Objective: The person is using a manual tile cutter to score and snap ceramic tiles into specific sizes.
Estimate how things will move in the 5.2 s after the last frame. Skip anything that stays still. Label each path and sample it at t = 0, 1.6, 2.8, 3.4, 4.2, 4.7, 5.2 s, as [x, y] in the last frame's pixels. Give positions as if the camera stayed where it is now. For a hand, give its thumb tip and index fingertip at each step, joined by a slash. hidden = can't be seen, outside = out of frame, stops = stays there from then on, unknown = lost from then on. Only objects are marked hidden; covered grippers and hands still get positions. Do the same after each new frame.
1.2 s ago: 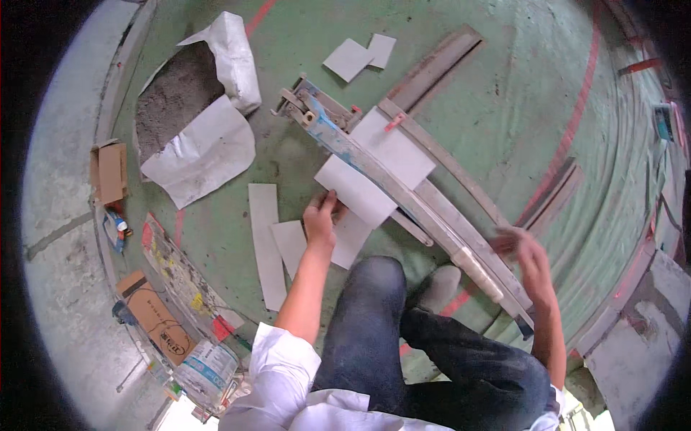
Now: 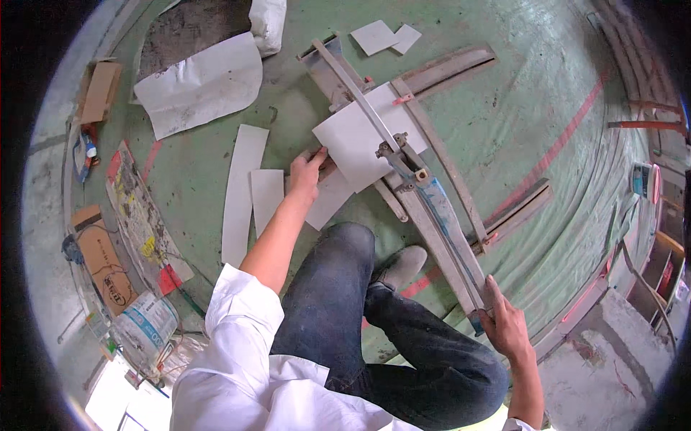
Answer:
white ceramic tile: [370, 136] [369, 136] [392, 127] [425, 157] hidden hidden hidden
tile cutter sliding lever handle: [445, 219] [412, 169] [409, 170] [409, 170] [409, 170] hidden hidden
left hand: [325, 146]/[328, 148] [323, 148]/[326, 148] [316, 159]/[320, 163] [297, 229]/[296, 231] outside unknown
right hand: [482, 315]/[492, 277] [459, 265]/[468, 224] [424, 167]/[419, 172] [455, 185]/[459, 194] outside unknown

